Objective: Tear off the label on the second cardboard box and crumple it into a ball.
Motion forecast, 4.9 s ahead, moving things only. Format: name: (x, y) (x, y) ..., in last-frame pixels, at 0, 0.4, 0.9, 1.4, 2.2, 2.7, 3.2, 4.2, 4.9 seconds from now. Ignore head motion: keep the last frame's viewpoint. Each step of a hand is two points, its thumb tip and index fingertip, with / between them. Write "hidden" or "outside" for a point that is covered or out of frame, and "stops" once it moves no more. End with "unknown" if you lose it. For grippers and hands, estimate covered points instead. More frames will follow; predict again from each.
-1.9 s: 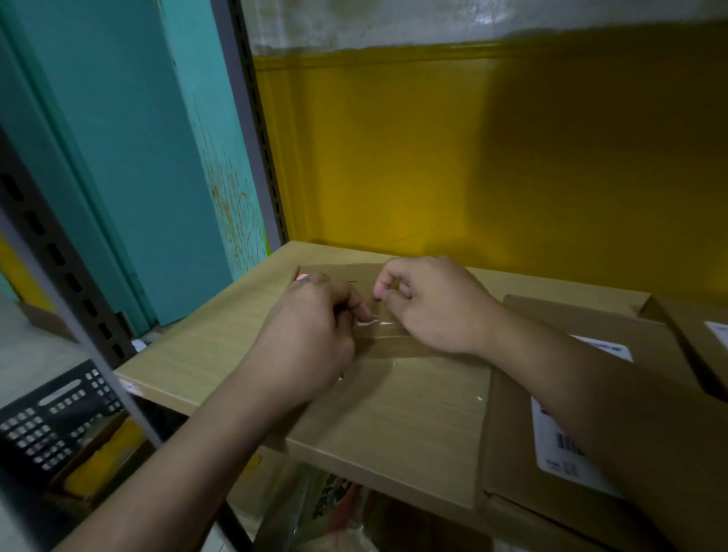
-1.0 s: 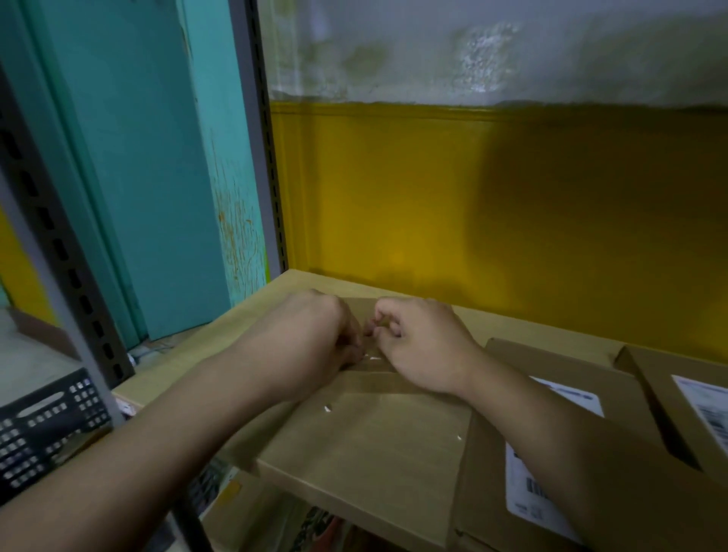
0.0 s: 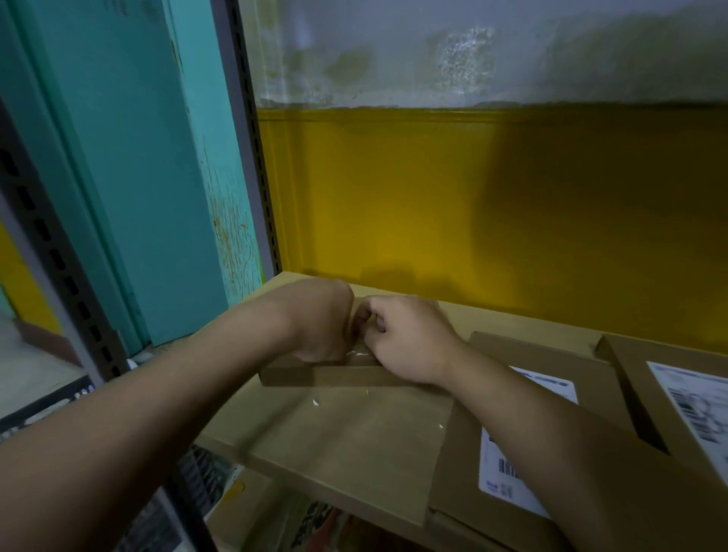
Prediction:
torn white label strip: (358, 353) (360, 355) (351, 353) (343, 350) (344, 352) (343, 351) (345, 350) (346, 349) (356, 351)
left hand: (346, 341)/(337, 342) (351, 344)/(338, 347) (348, 348)/(335, 353) (336, 347)/(352, 343) (339, 344)/(331, 353) (336, 346)/(335, 345) (345, 346)/(339, 357) (341, 347)/(355, 346) (356, 347)/(349, 352)
right hand: (366, 323)/(352, 328) (367, 324)/(353, 328) (363, 322)/(357, 333) (363, 322)/(357, 331) (362, 322)/(360, 331) (362, 322)/(357, 330) (363, 323)/(357, 331) (363, 323)/(358, 333) (364, 323)/(366, 336)

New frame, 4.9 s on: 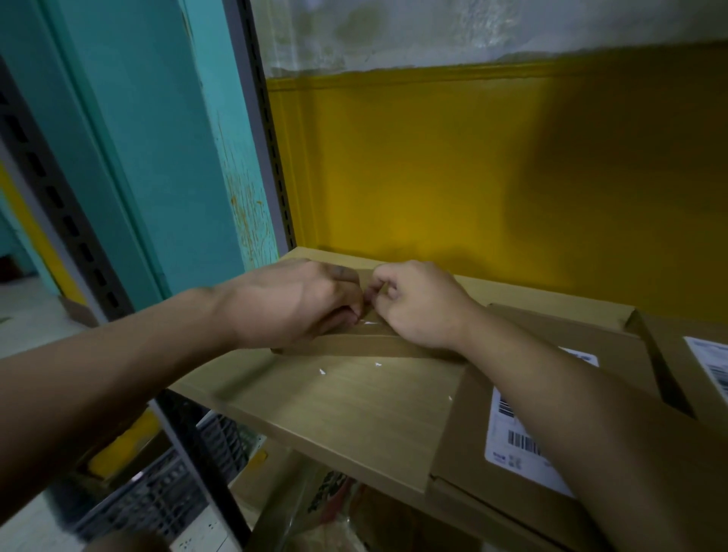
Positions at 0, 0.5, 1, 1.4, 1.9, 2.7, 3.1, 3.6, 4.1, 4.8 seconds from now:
torn white label strip: (363, 321) (357, 319) (366, 312) (369, 323) (361, 314) (351, 297) (348, 289) (329, 292) hidden hidden
left hand: (363, 316)/(357, 323) (365, 308)/(368, 311) (375, 300)/(378, 302) (367, 315)/(372, 317) (388, 315)/(360, 314) (354, 285)/(354, 294) (348, 274)/(347, 287) (334, 267)/(334, 272) (339, 287)/(325, 286) (345, 286)/(345, 290)
right hand: (374, 294)/(375, 307) (375, 292)/(381, 307) (378, 287)/(373, 294) (379, 284)/(373, 293) (376, 287)/(371, 296) (373, 287)/(367, 297) (390, 247)/(380, 255) (364, 280)/(381, 285) (380, 304)/(383, 310) (394, 346)/(406, 333)

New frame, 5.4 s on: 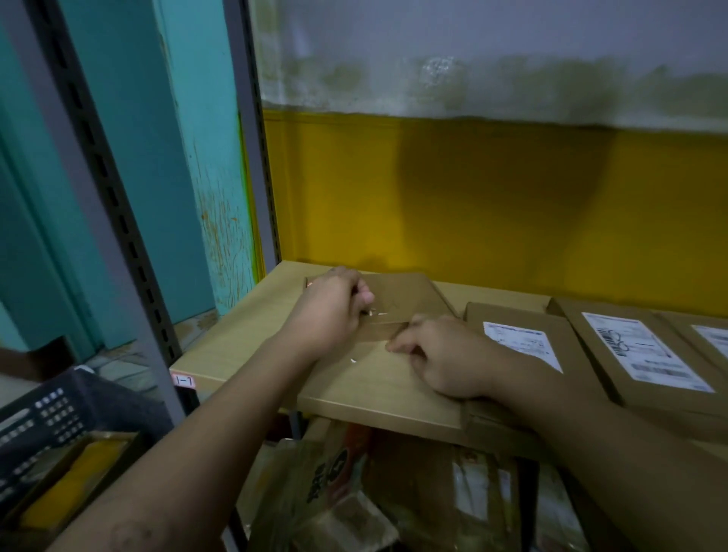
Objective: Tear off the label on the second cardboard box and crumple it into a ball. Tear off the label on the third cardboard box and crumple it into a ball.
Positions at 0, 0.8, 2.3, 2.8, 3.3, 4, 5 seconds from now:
torn white label strip: hidden hidden (551, 366) outside outside outside hidden
left hand: (370, 293)/(368, 300) (358, 308)/(370, 312) (551, 364)/(549, 395) outside outside outside outside
right hand: (409, 355)/(381, 344) (391, 373)/(392, 370) (565, 350)/(578, 361) outside outside outside outside

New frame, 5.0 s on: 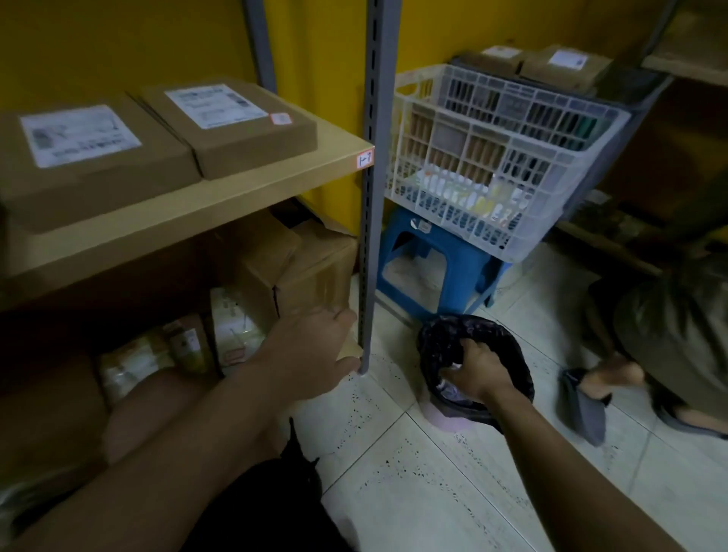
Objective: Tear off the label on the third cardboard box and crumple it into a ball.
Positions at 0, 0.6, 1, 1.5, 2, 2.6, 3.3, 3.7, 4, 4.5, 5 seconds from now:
left hand: (365, 352)/(358, 316) (15, 251)/(9, 193) outside outside outside outside outside outside outside outside outside
right hand: (440, 369)/(463, 344) (72, 217)/(45, 88) outside outside outside outside outside outside outside outside outside

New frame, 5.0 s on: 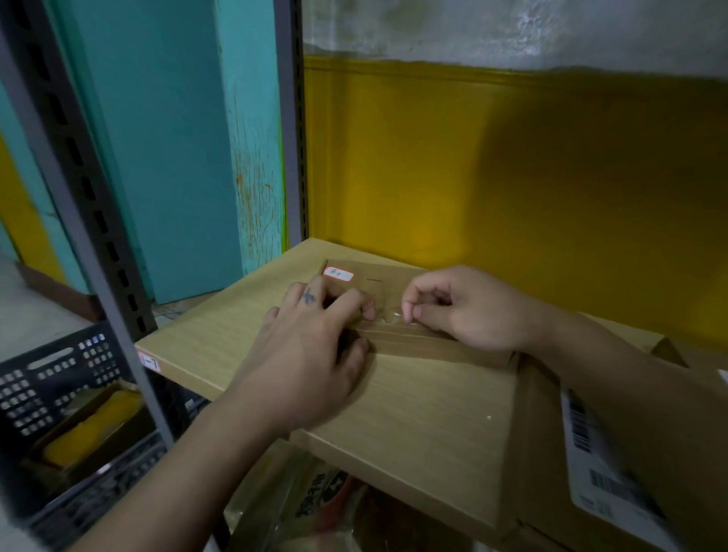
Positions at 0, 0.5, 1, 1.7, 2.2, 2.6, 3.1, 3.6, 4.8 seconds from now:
right hand: (409, 311)/(403, 324) (416, 309)/(403, 315) (418, 315)/(412, 331) (409, 309)/(405, 324) (410, 307)/(405, 323) (411, 306)/(404, 323) (414, 302)/(401, 318) (418, 307)/(402, 321) (416, 314)/(383, 294)

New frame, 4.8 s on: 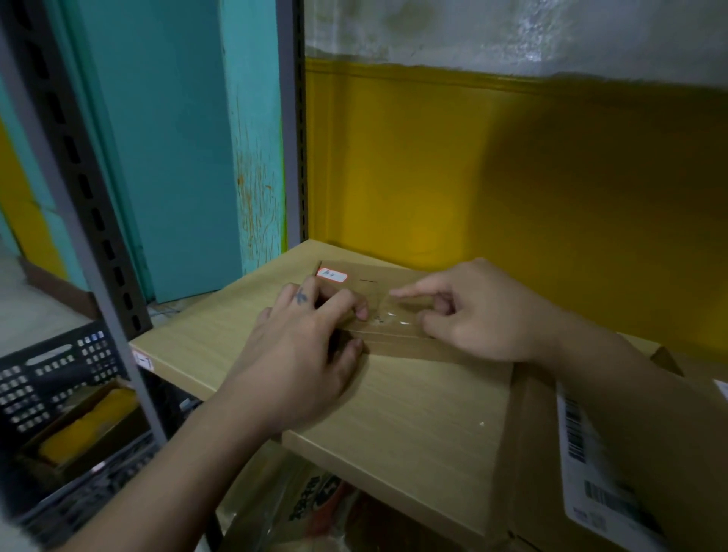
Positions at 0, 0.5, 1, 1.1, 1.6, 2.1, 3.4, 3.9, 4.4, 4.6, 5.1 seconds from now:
left hand: (366, 339)/(371, 311) (366, 338)/(372, 308) (363, 334)/(365, 303) (365, 333)/(364, 297) (387, 344)/(394, 286) (397, 351)/(399, 300) (400, 347)/(391, 309) (400, 348)/(392, 307) (399, 350)/(396, 306) (396, 350)/(392, 312) (398, 350)/(400, 308)
right hand: (412, 318)/(380, 297) (414, 278)/(442, 282) (413, 285)/(434, 287) (408, 287)/(429, 288) (431, 272)/(436, 287) (402, 291)/(416, 303) (401, 284)/(405, 272) (399, 286)/(403, 275) (399, 290)/(402, 275) (400, 290)/(403, 275) (408, 289)/(403, 276)

